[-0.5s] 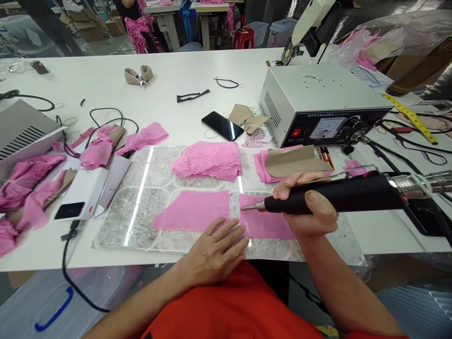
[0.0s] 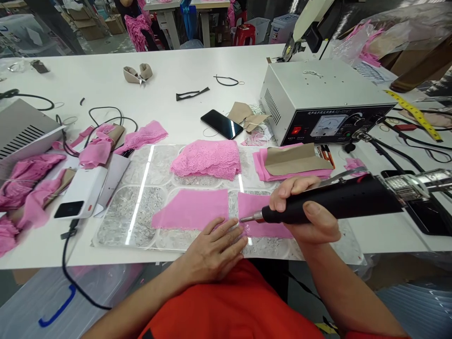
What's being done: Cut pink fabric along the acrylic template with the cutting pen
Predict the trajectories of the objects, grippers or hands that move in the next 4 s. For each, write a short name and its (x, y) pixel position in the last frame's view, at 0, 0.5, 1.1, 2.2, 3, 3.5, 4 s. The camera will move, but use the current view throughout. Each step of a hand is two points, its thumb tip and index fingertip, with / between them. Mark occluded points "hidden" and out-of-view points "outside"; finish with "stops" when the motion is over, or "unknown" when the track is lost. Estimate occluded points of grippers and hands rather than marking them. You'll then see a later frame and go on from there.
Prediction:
black ultrasonic cutting pen: (335, 201) (402, 203) (372, 196) (435, 205) (451, 210) outside outside
left hand: (239, 253)/(247, 241) (239, 236)/(249, 227) (243, 221)/(248, 207) (242, 220)/(249, 207) (254, 228)/(263, 216) (254, 228)/(263, 217) (258, 230)/(265, 216)
right hand: (307, 205)/(297, 194) (379, 195)/(368, 183) (333, 185)/(332, 180) (387, 189)/(383, 185) (403, 194)/(402, 189) (434, 213)/(427, 205) outside/(446, 210)

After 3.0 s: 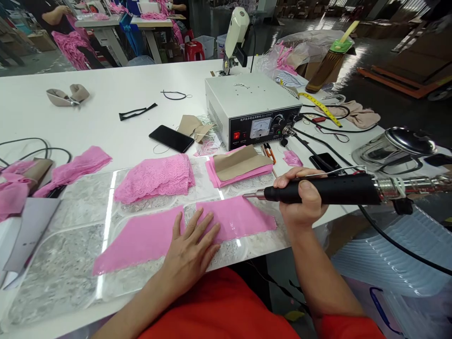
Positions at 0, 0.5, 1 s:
black ultrasonic cutting pen: (328, 190) (351, 202) (365, 206)
right hand: (302, 183)/(302, 179) (322, 195)/(319, 188) (334, 196)/(329, 190)

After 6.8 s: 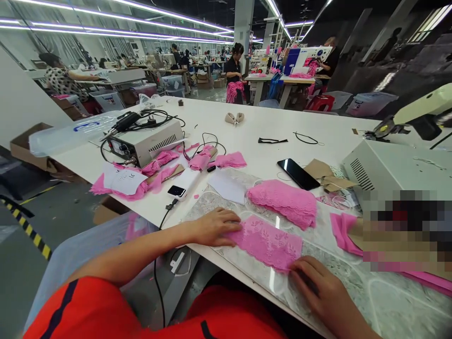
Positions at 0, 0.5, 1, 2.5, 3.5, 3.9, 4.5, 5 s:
pink fabric panel: (267, 243) (258, 186) (228, 187) (228, 182) (227, 165) (236, 151) (230, 180) (227, 181)
white paper piece: (227, 186) (227, 186) hidden hidden (226, 177) (235, 153) (226, 162) (220, 169)
left hand: (236, 247)/(243, 234) (229, 165)/(234, 168) (206, 178)/(210, 182) (217, 176)/(219, 171) (220, 175)/(220, 179) (221, 154)/(223, 147) (212, 176)/(215, 179) (223, 189)/(226, 191)
right hand: (294, 271)/(290, 271) (281, 184)/(284, 193) (238, 202)/(235, 206) (241, 195)/(239, 198) unknown

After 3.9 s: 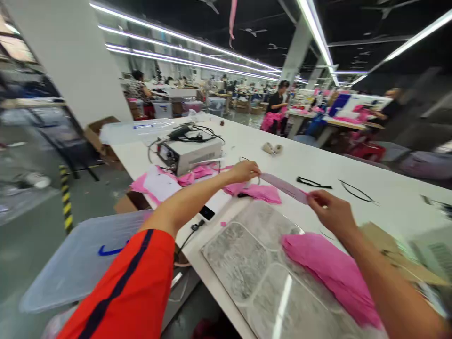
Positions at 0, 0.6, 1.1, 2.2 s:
pink fabric panel: (284, 187) (268, 216) (263, 215) (264, 212)
white paper piece: (282, 189) (268, 196) (258, 201) hidden
left hand: (266, 185)/(268, 178) (249, 205)/(251, 209) (257, 224)/(259, 226) (262, 215)/(266, 212)
right hand: (300, 198)/(300, 194) (289, 236)/(284, 239) (266, 210)/(262, 206) (269, 216)/(268, 212)

